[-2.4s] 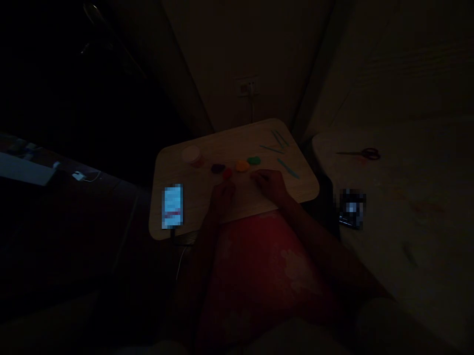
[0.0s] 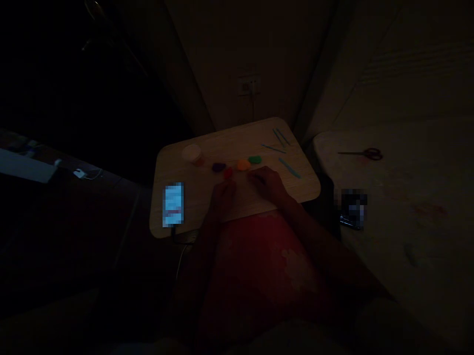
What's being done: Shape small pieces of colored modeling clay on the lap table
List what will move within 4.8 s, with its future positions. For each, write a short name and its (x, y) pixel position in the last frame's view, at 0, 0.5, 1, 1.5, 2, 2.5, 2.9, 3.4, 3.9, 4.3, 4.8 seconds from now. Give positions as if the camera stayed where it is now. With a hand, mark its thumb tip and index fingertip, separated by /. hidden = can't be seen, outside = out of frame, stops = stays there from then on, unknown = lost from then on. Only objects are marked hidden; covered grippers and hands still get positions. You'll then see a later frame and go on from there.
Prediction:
small pink clay piece: (250, 177) (249, 178) hidden hidden hidden hidden hidden (258, 170) (259, 171) (255, 178) (258, 173)
left hand: (236, 181)/(232, 194) (236, 180)/(232, 194) (239, 181)/(241, 178) (241, 185)/(243, 193) (244, 186)/(244, 195) (241, 185)/(237, 196) (241, 186)/(238, 196) stops
right hand: (252, 178)/(246, 177) (250, 184)/(243, 177) (250, 186)/(242, 173) (242, 195)/(238, 179) (241, 190)/(243, 188) (243, 189)/(244, 193) (248, 182)/(247, 185) (258, 171)/(251, 168) (258, 171)/(250, 166) (252, 176)/(252, 179) (260, 173)/(252, 171)

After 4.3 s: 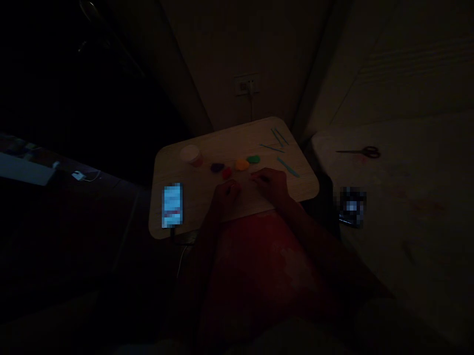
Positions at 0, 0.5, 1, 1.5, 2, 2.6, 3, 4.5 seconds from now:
small pink clay piece: (254, 177) (257, 173) (257, 175) (260, 172) (258, 172) (259, 174) (259, 169) (260, 167)
right hand: (251, 176)/(251, 179) (258, 173)/(251, 171) (254, 173)/(253, 175) (258, 171)/(254, 172) (257, 171)/(250, 168) (257, 170)/(255, 178) (260, 170)/(251, 166) (262, 168)/(254, 165)

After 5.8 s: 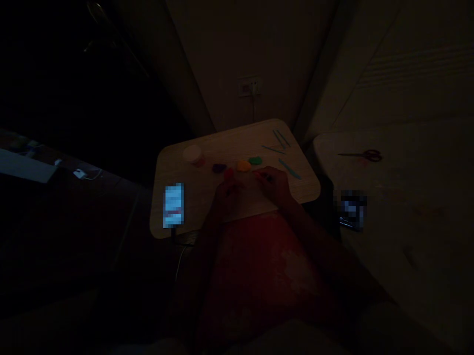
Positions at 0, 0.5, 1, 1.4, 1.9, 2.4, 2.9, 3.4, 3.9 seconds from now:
reddish-pink clay lump: hidden hidden hidden (236, 186) (245, 191) hidden hidden hidden hidden
left hand: (237, 189)/(244, 187) (249, 192)/(248, 181) (248, 189)/(247, 192) (239, 185)/(243, 189) (250, 191)/(254, 193) (233, 180)/(233, 195) (241, 182)/(245, 186) (236, 178)/(239, 191) (232, 177)/(235, 170)
right hand: (255, 174)/(253, 175) (248, 182)/(252, 190) (244, 190)/(251, 192) (242, 196)/(247, 188) (247, 188)/(243, 183) (258, 174)/(256, 173) stops

